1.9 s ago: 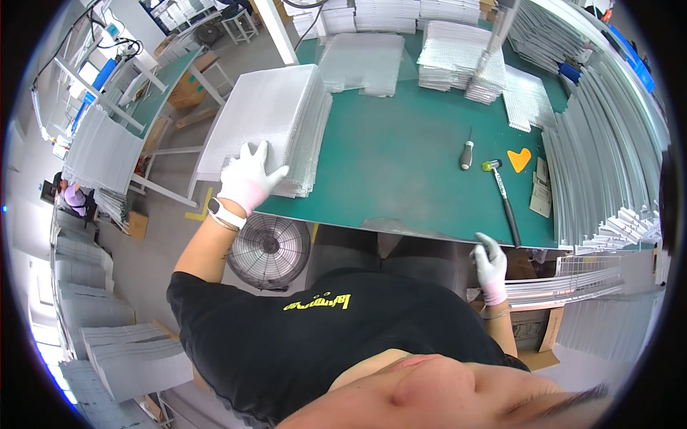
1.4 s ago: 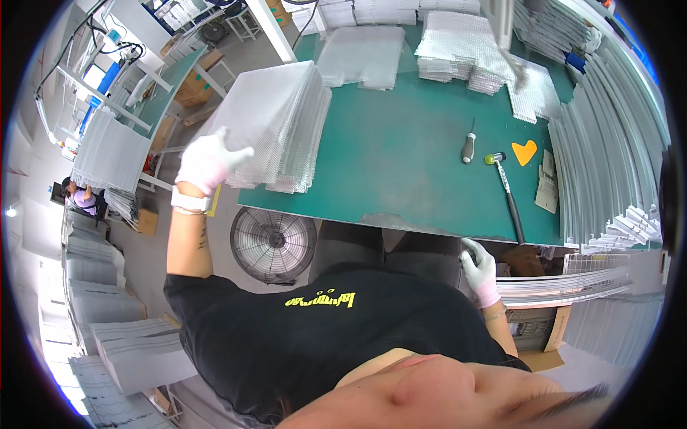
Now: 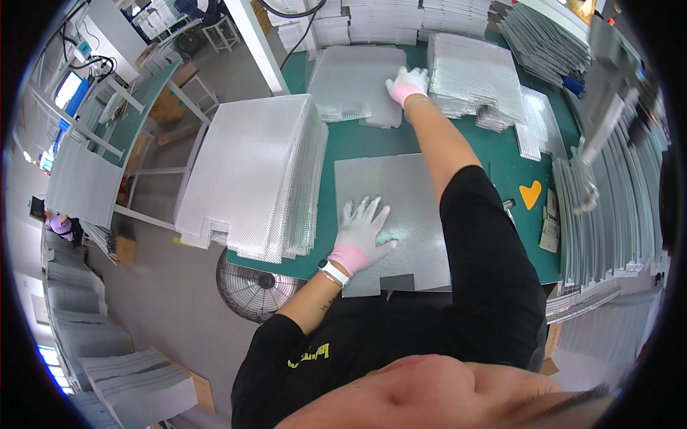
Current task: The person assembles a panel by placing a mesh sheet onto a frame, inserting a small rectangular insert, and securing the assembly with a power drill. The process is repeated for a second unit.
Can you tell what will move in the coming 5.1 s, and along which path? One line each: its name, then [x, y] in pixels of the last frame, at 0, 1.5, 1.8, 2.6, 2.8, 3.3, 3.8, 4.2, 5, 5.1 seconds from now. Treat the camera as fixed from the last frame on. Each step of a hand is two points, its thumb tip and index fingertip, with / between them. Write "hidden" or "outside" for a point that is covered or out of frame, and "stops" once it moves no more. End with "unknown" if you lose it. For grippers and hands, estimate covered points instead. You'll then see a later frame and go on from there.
gray notched mesh sheet: [356, 83] [392, 214] [391, 218] [396, 214] [396, 214] [396, 214] [396, 214] hidden hidden hidden
shiny ribbed mesh sheet: [474, 69] [474, 69] [474, 69] [474, 69] [474, 69] [475, 70] [445, 83] [400, 206] [394, 210] [392, 210]
left hand: [394, 242]/[385, 207] [365, 254]/[338, 227] [361, 256]/[335, 228] [358, 256]/[353, 228] [363, 246]/[355, 216] [367, 257]/[352, 224] [346, 246]/[343, 216] [365, 248]/[335, 219] stops
right hand: [389, 82]/[406, 69] [437, 234]/[443, 210] [433, 238]/[440, 214] [474, 168]/[479, 157] [501, 99]/[509, 95] [507, 71]/[518, 63] [518, 92]/[518, 66] [450, 244]/[456, 220] [438, 245]/[443, 227] [438, 232]/[441, 218]

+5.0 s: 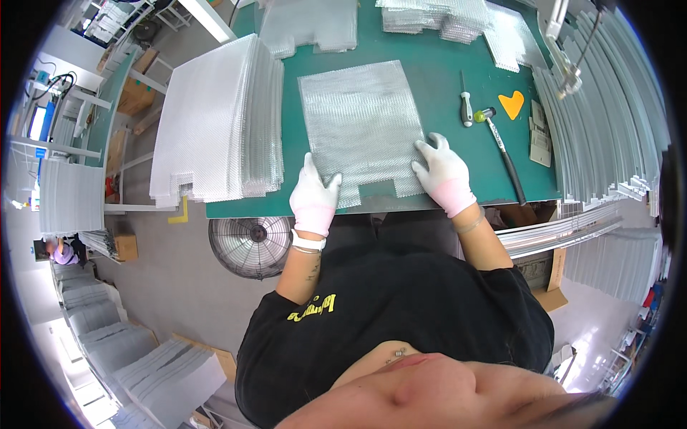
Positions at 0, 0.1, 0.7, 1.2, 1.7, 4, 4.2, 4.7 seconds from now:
gray notched mesh sheet: [308, 21] [308, 21] [303, 13] outside [351, 142] [367, 129] stops
coarse silver mesh sheet: [513, 36] [513, 36] [513, 36] [513, 36] hidden outside [394, 47] [356, 90]
left hand: [339, 177]/[306, 152] [338, 176]/[308, 147] [344, 180]/[335, 157] [343, 179]/[334, 153] [322, 177]/[297, 159] [335, 172]/[324, 144] [341, 163]/[321, 136] [348, 162]/[330, 135]
right hand: [418, 163]/[420, 144] [415, 149]/[417, 134] [335, 18]/[341, 7] outside [435, 159]/[439, 132] [504, 41]/[540, 34] [438, 135]/[493, 92] [432, 177]/[453, 147]

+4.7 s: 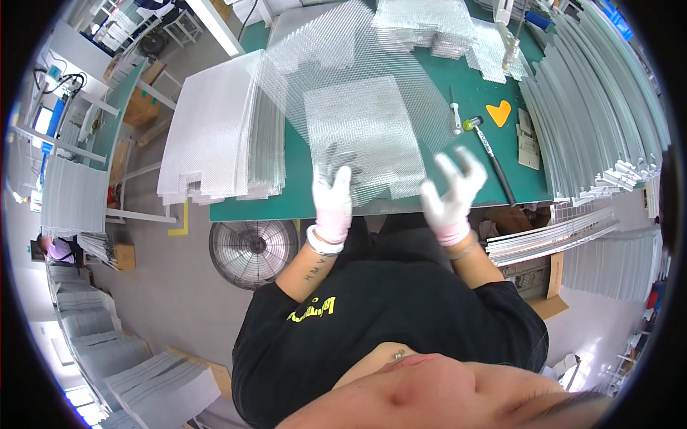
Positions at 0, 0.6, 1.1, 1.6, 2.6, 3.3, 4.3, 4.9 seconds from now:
coarse silver mesh sheet: [352, 102] [360, 136] [360, 138] [367, 156] [367, 165] [364, 162] [364, 162] [368, 177]
small gray-green rectangular insert: [528, 156] [528, 156] [528, 156] [523, 151] [384, 240] [373, 229] [376, 229] [407, 234]
left hand: [345, 167]/[329, 143] [345, 182]/[318, 153] [345, 184]/[319, 153] [343, 202]/[334, 166] [357, 225]/[367, 227] [368, 230]/[378, 231] [368, 259]/[379, 235] [402, 216]/[410, 189]
right hand: [423, 179]/[440, 149] [412, 178]/[424, 147] [418, 178]/[422, 159] [533, 160]/[526, 146] [391, 233]/[386, 232] [384, 224]/[383, 229] [381, 232]/[368, 237] [421, 221]/[408, 222]

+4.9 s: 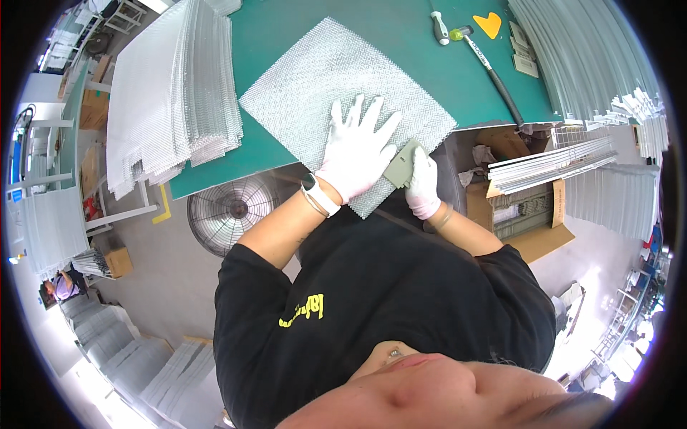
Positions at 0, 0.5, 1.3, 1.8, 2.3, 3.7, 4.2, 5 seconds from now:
coarse silver mesh sheet: [343, 105] [349, 103] [351, 58] [341, 53] [341, 53] [341, 53] [333, 48] [348, 46]
small gray-green rectangular insert: [401, 166] [407, 167] [377, 132] [357, 109] [357, 109] [357, 109] [369, 104] [331, 99]
aluminum frame strip: hidden hidden [541, 158] [522, 161] [357, 196] [384, 232] [385, 233] [386, 241]
left hand: [392, 146]/[397, 113] [389, 153]/[396, 119] [369, 134]/[384, 112] [390, 190]/[397, 178] [163, 224]/[188, 192] [351, 92]/[335, 45] [353, 116]/[358, 83] [372, 83]/[408, 78]
right hand: [415, 150]/[399, 152] [408, 151]/[401, 153] [476, 158]/[474, 149] [449, 171]/[447, 168] [516, 156]/[494, 149] [397, 57]/[400, 36] [403, 72]/[404, 55] [427, 134]/[429, 103]

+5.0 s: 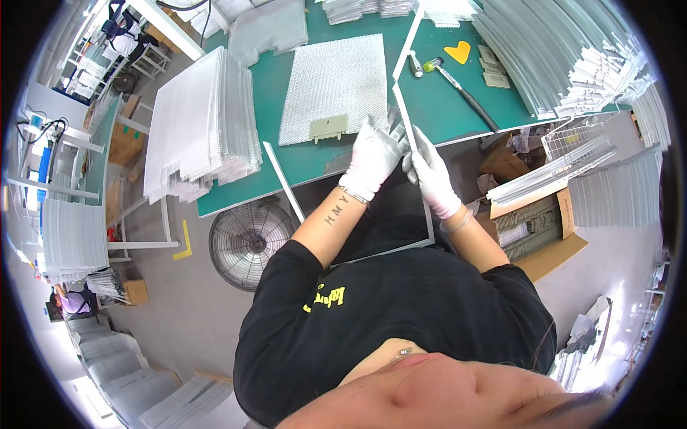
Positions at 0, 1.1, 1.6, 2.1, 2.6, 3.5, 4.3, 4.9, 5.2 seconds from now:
coarse silver mesh sheet: [336, 86] [338, 89] [346, 85] [345, 91] [329, 89] [252, 6] outside [308, 55] [312, 64]
small gray-green rectangular insert: [328, 128] [347, 125] [348, 123] [356, 129] [351, 134] [302, 128] [326, 89] [326, 118] [326, 120]
aluminum frame strip: [386, 253] [421, 252] [435, 256] [427, 249] [416, 252] [347, 220] [346, 143] stops
left hand: [363, 117]/[393, 110] [396, 114]/[393, 103] [388, 104]/[390, 98] [396, 135]/[407, 133] [304, 149]/[290, 122] [218, 148]/[215, 129] [278, 109]/[270, 96] [268, 118]/[257, 102] [273, 125]/[262, 103]
right hand: [412, 153]/[413, 128] [423, 151]/[419, 130] [421, 167]/[420, 141] [396, 104]/[393, 103] [403, 113]/[401, 110] [411, 92]/[403, 67] [389, 78]/[387, 63] [402, 61]/[396, 45] [408, 68]/[400, 52]

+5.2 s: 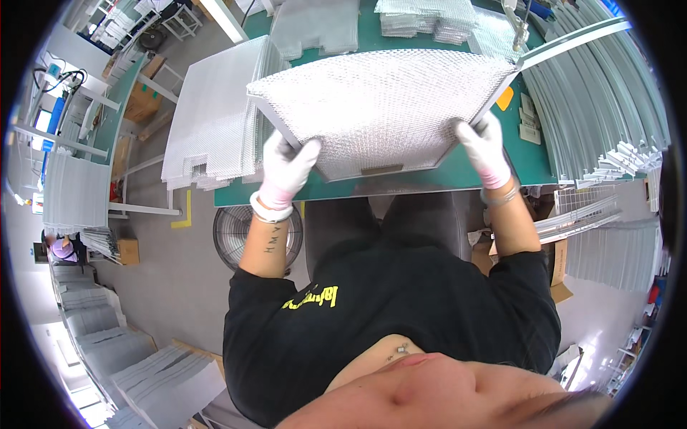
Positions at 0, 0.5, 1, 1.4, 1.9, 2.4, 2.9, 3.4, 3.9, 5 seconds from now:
coarse silver mesh sheet: [383, 110] [405, 226] [411, 250] [412, 253] [407, 237] [406, 140] [391, 124] [379, 150] [358, 146] [356, 137]
small gray-green rectangular insert: [382, 169] [381, 167] [385, 176] [390, 171] [399, 164] [396, 165] [392, 167] [385, 178] [367, 183] [366, 177]
aluminum frame strip: [382, 175] [379, 163] [383, 168] [432, 159] [403, 158] [454, 137] [392, 170] [384, 182] [367, 187] [366, 181]
left hand: [316, 144]/[307, 116] [343, 258]/[358, 249] [322, 192]/[340, 179] [415, 187]/[425, 169] [363, 169]/[382, 169] [328, 174]/[311, 154] [300, 135]/[291, 123] [316, 128]/[300, 112] [317, 114]/[236, 104] [285, 116]/[253, 100]
right hand: [460, 117]/[455, 97] [530, 225]/[514, 206] [512, 304]/[505, 263] [511, 302]/[505, 262] [520, 282]/[512, 240] [499, 128]/[497, 112] [486, 103]/[480, 59] [461, 111]/[421, 93] [424, 107]/[368, 89] [421, 95]/[370, 73]

